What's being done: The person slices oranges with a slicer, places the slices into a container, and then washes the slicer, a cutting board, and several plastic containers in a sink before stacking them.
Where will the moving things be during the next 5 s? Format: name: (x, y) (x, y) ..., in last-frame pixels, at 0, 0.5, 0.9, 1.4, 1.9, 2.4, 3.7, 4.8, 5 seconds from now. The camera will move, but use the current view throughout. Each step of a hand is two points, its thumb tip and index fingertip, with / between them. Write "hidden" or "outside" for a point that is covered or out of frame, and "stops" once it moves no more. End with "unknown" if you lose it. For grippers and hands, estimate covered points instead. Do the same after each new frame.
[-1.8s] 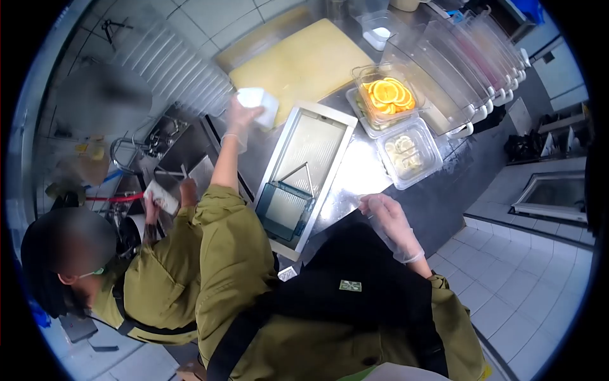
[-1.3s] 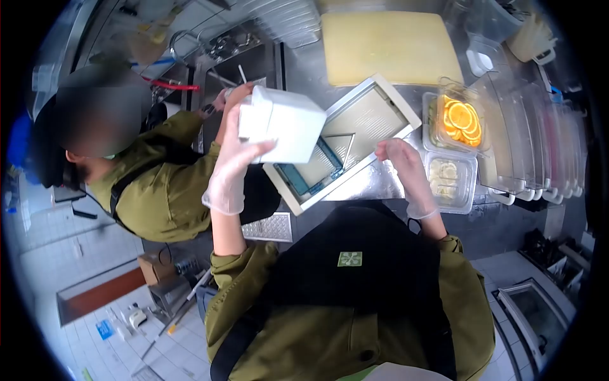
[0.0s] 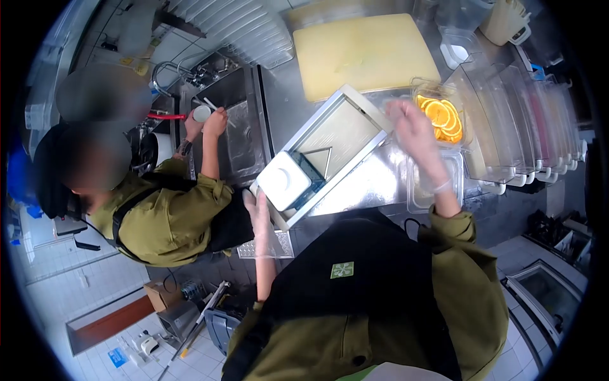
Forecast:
white slicer food pusher: (284, 180) (282, 184) (284, 188) (282, 185) (285, 186) (286, 191) (291, 119) (322, 5) (322, 5)
white mandoline slicer: (322, 155) (323, 154) (324, 156) (323, 153) (324, 155) (327, 160) (318, 98) (324, 23) (324, 23)
yellow cutting board: (364, 55) (366, 56) (366, 59) (365, 46) (364, 45) (372, 36) (462, 28) (435, 52) (358, 85)
left hand: (262, 192)/(251, 187) (280, 195)/(249, 191) (261, 194)/(252, 188) (249, 192)/(258, 184) (253, 194)/(259, 186) (276, 196)/(265, 193) (280, 134)/(271, 132) (306, 39)/(332, 38) (254, 105)/(273, 92)
right hand: (395, 111)/(391, 106) (418, 57)/(418, 57) (419, 52)/(422, 55) (422, 30)/(422, 36) (422, 29)/(418, 33) (430, 15)/(421, 17) unknown

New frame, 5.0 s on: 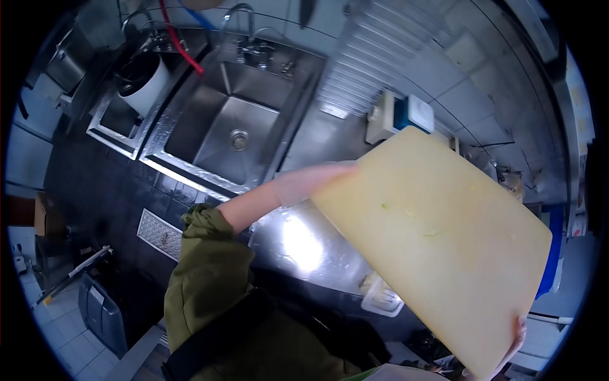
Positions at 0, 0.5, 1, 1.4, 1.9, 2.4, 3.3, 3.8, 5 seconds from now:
yellow cutting board: (442, 238) (210, 152) (228, 98) (237, 97) (241, 95) (252, 93) (227, 85) (181, 82) (191, 75)
left hand: (347, 170)/(360, 168) (178, 127)/(180, 130) (266, 61)/(269, 52) (270, 66)/(274, 52) (210, 95)/(215, 103) (210, 79)/(216, 80) (179, 74)/(183, 75) (148, 52)/(148, 54) (138, 60)/(140, 55)
right hand: (523, 324)/(519, 306) (286, 183)/(280, 175) (239, 116)/(239, 116) (250, 110)/(247, 111) (244, 88)/(243, 90) (297, 129)/(298, 125) (289, 110)/(293, 111) (244, 116)/(243, 118) (254, 88)/(249, 89)

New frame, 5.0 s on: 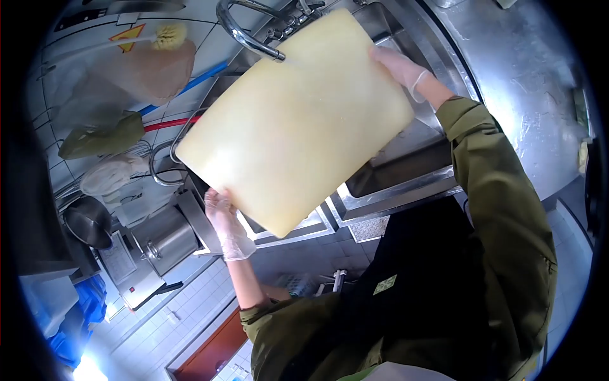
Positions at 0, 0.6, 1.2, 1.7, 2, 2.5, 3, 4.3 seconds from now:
yellow cutting board: (297, 124) (306, 106) (336, 123) (337, 146) (356, 142) (404, 90) (412, 43) (299, 115)
left hand: (226, 191)/(219, 185) (252, 188)/(242, 184) (265, 184)/(264, 180) (259, 197)/(262, 192) (269, 184)/(275, 182) (309, 128)/(318, 121) (333, 86)/(342, 81) (216, 163)/(226, 154)
right hand: (368, 51)/(359, 57) (363, 23)/(359, 28) (381, 38)/(389, 45) (370, 58)/(380, 59) (391, 44)/(404, 45) (475, 1)/outside outside (386, 31)/(380, 31)

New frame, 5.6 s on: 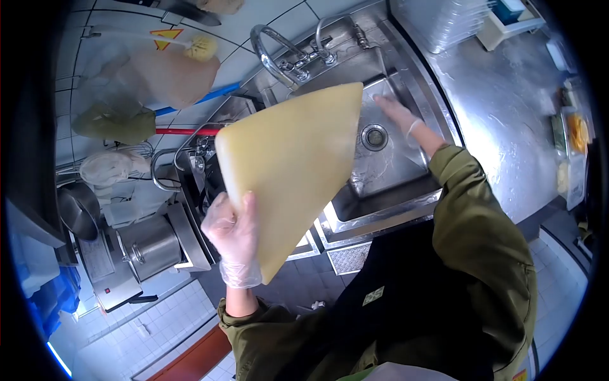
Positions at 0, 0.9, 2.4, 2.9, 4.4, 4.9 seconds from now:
yellow cutting board: (288, 167) (272, 253) (475, 318) (516, 324) hidden hidden
left hand: (250, 190)/(246, 202) (207, 282)/(207, 271) (365, 314)/(352, 320) (431, 358)/outside unknown
right hand: (371, 98)/(378, 96) (361, 146)/(360, 68) unknown

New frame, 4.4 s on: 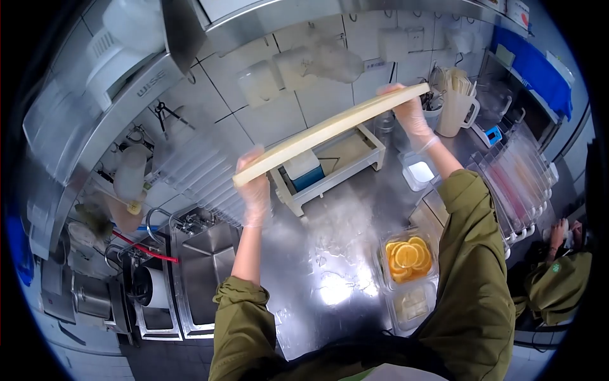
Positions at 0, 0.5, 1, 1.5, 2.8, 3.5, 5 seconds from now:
yellow cutting board: (331, 130) (304, 120) (297, 111) (294, 120) (297, 105) (295, 106) (285, 130)
clear plastic pitcher: (338, 63) (338, 63) (338, 63) (338, 63) (363, 30) (360, 50) hidden
left hand: (262, 158)/(260, 153) (257, 144)/(250, 140) (250, 136)/(241, 135) (253, 144)/(245, 141) (255, 120)/(251, 125) (254, 123)/(259, 124) (285, 203)/(282, 192)
right hand: (386, 94)/(383, 93) (361, 97)/(359, 92) (357, 91)/(356, 80) (357, 97)/(353, 91) (379, 37)/(371, 32) (366, 92)/(356, 86) (369, 145)/(375, 141)

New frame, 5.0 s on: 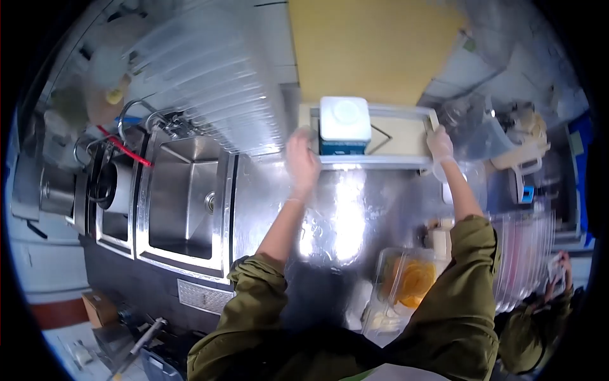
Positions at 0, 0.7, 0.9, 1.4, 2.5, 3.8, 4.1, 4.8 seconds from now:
stacked clear containers of orange and green slices: (409, 281) (409, 281) (409, 281) (411, 279) (396, 198) stops
clear container of pale fruit slices: (385, 322) (385, 322) (385, 322) (390, 321) (379, 260) (379, 260) (379, 260) hidden
clear container with white bottom: (457, 188) (457, 188) (457, 188) (457, 188) (465, 191) (504, 180) (479, 246) (387, 277)
left hand: (305, 150)/(308, 134) (309, 140)/(308, 131) (317, 169)/(313, 157) (388, 262)/(384, 264) (358, 193)/(354, 194) (358, 190)/(355, 189) (341, 204)/(340, 201) (350, 252)/(366, 261)
right hand: (431, 130)/(437, 129) (444, 176)/(454, 155) (472, 312)/(474, 299) (389, 336)/(387, 332) (454, 189)/(447, 187) (483, 192)/(484, 193) (466, 275)/(462, 265) (376, 283)/(363, 267)

